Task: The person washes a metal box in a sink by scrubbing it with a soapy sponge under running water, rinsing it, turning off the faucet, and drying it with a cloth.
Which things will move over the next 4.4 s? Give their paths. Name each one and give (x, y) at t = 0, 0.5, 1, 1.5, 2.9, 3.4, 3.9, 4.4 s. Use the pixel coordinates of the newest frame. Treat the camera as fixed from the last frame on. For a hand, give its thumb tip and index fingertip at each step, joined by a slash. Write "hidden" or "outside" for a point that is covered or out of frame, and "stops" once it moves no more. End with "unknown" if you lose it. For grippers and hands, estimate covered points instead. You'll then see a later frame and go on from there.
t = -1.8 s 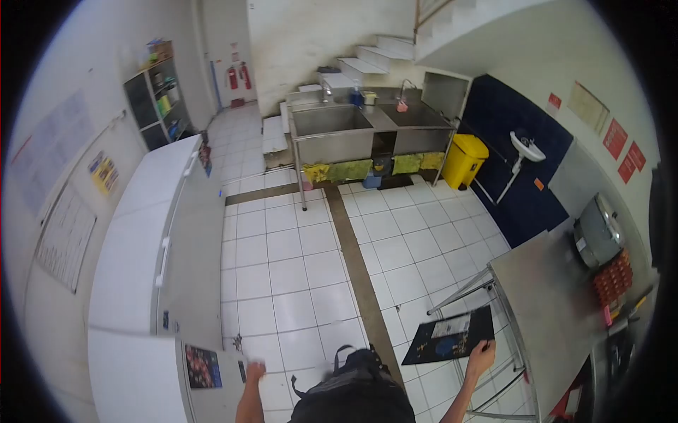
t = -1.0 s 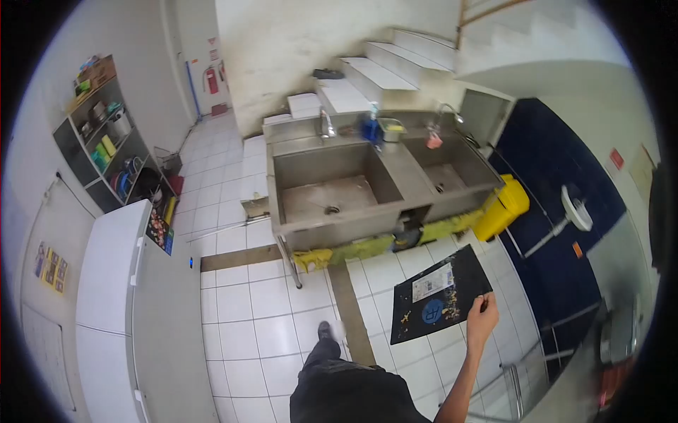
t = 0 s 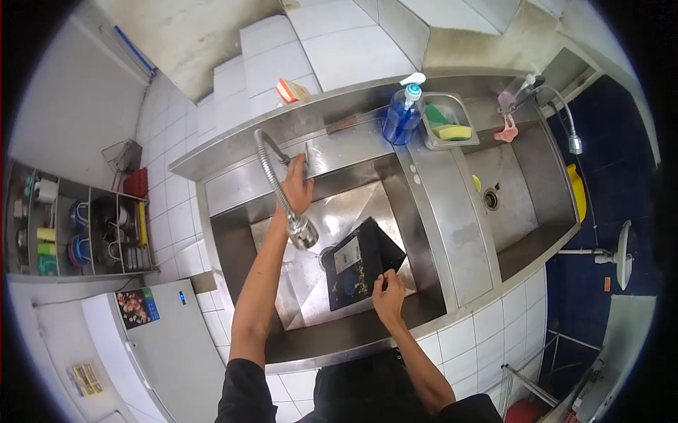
black metal box: (361, 263) (327, 276) (337, 279) (337, 279) (326, 272) (358, 237) stops
yellow and green sponge: (453, 132) (453, 132) (453, 132) (443, 131) (354, 289) (386, 270) stops
left hand: (313, 181)/(303, 158) (308, 151)/(307, 145) (319, 243)/(331, 248) (335, 248)/(344, 251) (443, 81)/(428, 86) (431, 70)/(426, 89) (429, 80)/(421, 89) (423, 75)/(410, 81)
right hand: (382, 278)/(384, 282) (362, 279)/(364, 286) (410, 221)/(412, 218) (446, 138)/(443, 125) (352, 282)/(345, 283) (389, 270)/(384, 258) stops

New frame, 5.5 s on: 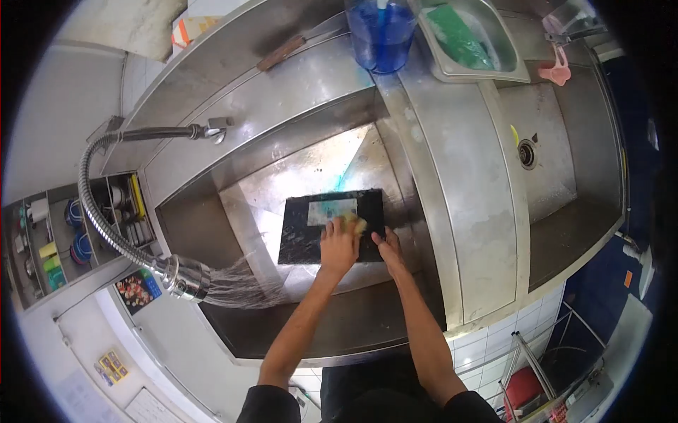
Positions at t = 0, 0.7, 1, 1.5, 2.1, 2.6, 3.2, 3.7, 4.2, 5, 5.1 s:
black metal box: (331, 226) (308, 247) (301, 255) (298, 244) (295, 237) (304, 247) (310, 269) (296, 287) (304, 262) (315, 241) (311, 237)
yellow and green sponge: (352, 223) (276, 226) (263, 244) (277, 238) (324, 245) (288, 208) (287, 262) (284, 261) (282, 260) (271, 218) (267, 224)
left hand: (358, 236)/(352, 219) (277, 227)/(271, 227) (272, 240)/(268, 240) (281, 239)/(273, 238) (321, 252)/(314, 241) (293, 213)/(289, 203) (292, 260)/(289, 258) (279, 274)/(274, 269) (289, 260)/(280, 260) (274, 215)/(270, 216) (270, 223)/(270, 225)
right hand: (370, 233)/(373, 227) (334, 251)/(342, 244) (324, 260)/(332, 253) (335, 244)/(339, 253) (337, 242)/(345, 246) (330, 260)/(345, 249) (334, 277)/(337, 270) (317, 272)/(323, 275) (345, 261)/(351, 250) (340, 265)/(343, 254) (341, 266)/(344, 251)

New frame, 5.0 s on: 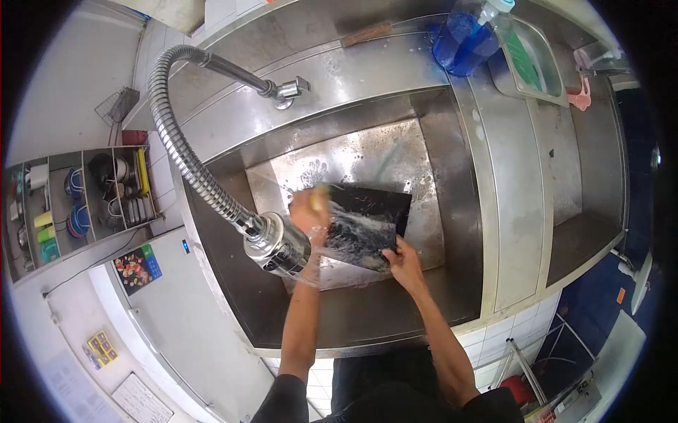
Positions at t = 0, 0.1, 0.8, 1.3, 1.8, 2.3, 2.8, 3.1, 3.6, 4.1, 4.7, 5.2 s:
black metal box: (360, 225) (357, 221) (338, 233) (321, 228) (330, 218) (339, 196) (364, 200) (368, 204) (365, 219) (347, 223) (362, 242) (358, 241)
yellow and green sponge: (319, 198) (313, 204) (333, 206) (350, 200) (353, 248) (348, 241) (327, 183) (350, 189) (310, 183) (384, 245) (328, 212) (406, 245)
left hand: (323, 194)/(318, 196) (317, 203)/(315, 205) (345, 209)/(338, 209) (345, 203)/(344, 198) (350, 256)/(351, 248) (346, 246)/(346, 241) (327, 190)/(322, 186) (349, 195)/(349, 189) (312, 170)/(305, 177) (375, 243)/(366, 233) (332, 213)/(324, 206) (416, 231)/(409, 229)
right hand: (385, 251)/(387, 241) (386, 252)/(389, 238) (373, 237)/(371, 229) (366, 227)/(363, 216) (380, 228)/(378, 228) (385, 223)/(385, 220) (403, 238)/(401, 235) (405, 244)/(403, 244) (412, 241)/(405, 244) (400, 232)/(395, 231) (413, 236)/(408, 235) (412, 231)/(407, 234)

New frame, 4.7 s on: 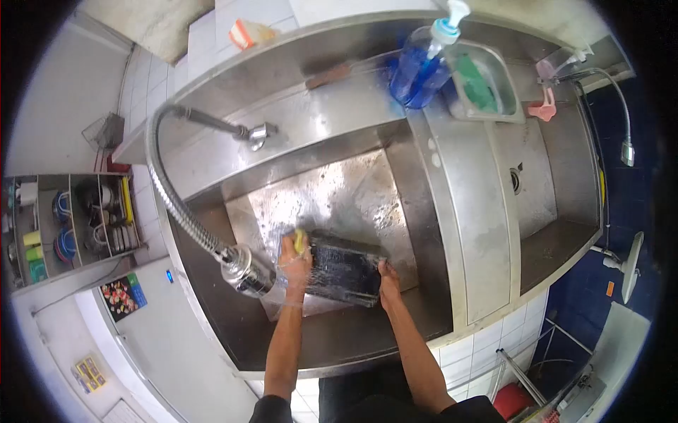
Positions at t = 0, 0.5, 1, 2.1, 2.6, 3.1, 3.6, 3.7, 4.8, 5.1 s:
black metal box: (335, 269) (332, 267) (341, 262) (350, 234) (349, 211) (350, 209) (346, 212) (342, 214) (305, 258) (295, 252)
yellow and green sponge: (300, 242) (367, 269) (503, 211) (503, 211) (503, 211) (503, 211) (503, 211) (503, 211) (276, 257) (337, 255)
left hand: (305, 243)/(297, 237) (376, 255)/(370, 254) (473, 18)/(461, 27) (481, 22)/(457, 30) (465, 21)/(443, 23) (466, 22)/(439, 26) outside outside (285, 259)/(280, 254) (333, 263)/(333, 251)
right hand: (381, 260)/(379, 260) (382, 255)/(379, 259) (389, 246)/(381, 250) (406, 222)/(406, 221) (405, 202)/(407, 201) (405, 200)/(408, 201) (401, 201)/(404, 199) (396, 204)/(396, 201) (349, 248)/(348, 249) (347, 248)/(343, 251)

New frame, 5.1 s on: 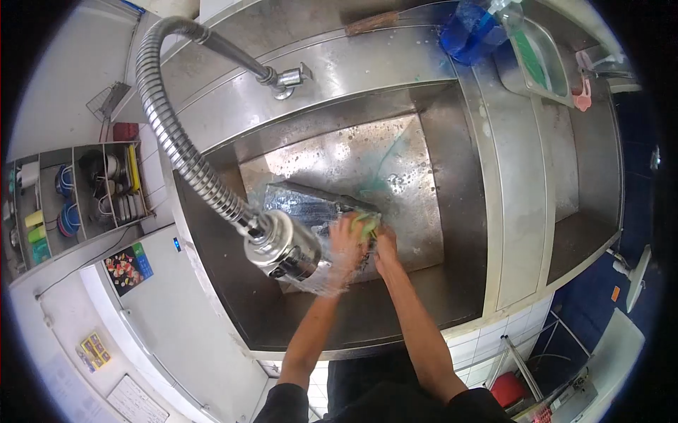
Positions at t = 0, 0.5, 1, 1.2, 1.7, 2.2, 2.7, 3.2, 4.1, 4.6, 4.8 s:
black metal box: (318, 220) (313, 218) (366, 214) (367, 213) (362, 224) (370, 225) (352, 230) (386, 210) (379, 198) (384, 193) (385, 193)
yellow and green sponge: (366, 225) (364, 227) (397, 225) (364, 195) (422, 214) (400, 203) (321, 233) (367, 217) (339, 208) (350, 196) (337, 176)
left hand: (360, 234)/(362, 220) (367, 223)/(364, 218) (398, 239)/(402, 228) (367, 203)/(360, 187) (414, 224)/(417, 212) (394, 209)/(391, 199) (318, 231)/(310, 230) (366, 227)/(362, 217) (339, 211)/(326, 203) (355, 206)/(338, 197) (339, 180)/(328, 176)
right hand: (377, 218)/(370, 220) (372, 211)/(360, 218) (408, 232)/(405, 236) (405, 223)/(404, 226) (413, 222)/(409, 228) (424, 220)/(414, 223) (383, 221)/(384, 224) (433, 225)/(428, 229) (422, 233)/(418, 241) (369, 179)/(377, 154) (367, 176)/(375, 152)

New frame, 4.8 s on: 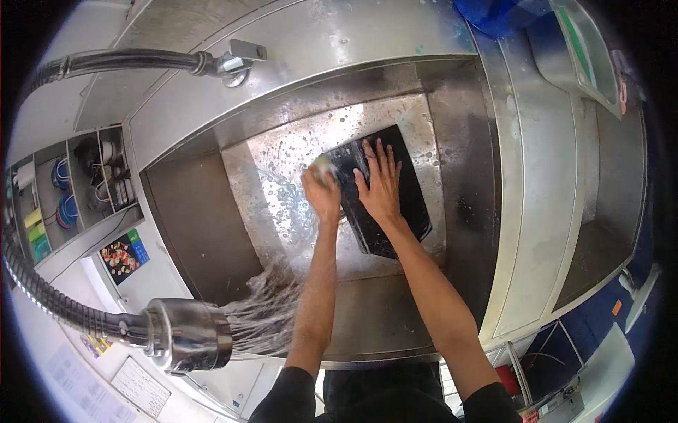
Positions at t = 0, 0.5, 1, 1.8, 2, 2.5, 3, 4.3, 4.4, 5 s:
yellow and green sponge: (322, 168) (347, 173) (356, 188) (331, 238) (330, 242) (326, 252) (321, 262) (365, 270) (331, 254) (342, 207)
left hand: (327, 171)/(314, 166) (348, 170)/(339, 160) (355, 187)/(351, 177) (341, 237)/(337, 230) (324, 236)/(330, 238) (329, 269)/(328, 252) (329, 255)/(327, 229) (378, 260)/(375, 245) (358, 258)/(354, 236) (350, 194)/(351, 210)
right hand: (357, 170)/(368, 141) (365, 172)/(373, 147) (371, 168)/(374, 148) (355, 224)/(325, 232) (349, 235)/(318, 232) (345, 196)/(315, 191) (353, 204)/(334, 195) (359, 233)/(333, 230) (340, 233)/(320, 233) (423, 263)/(420, 265)

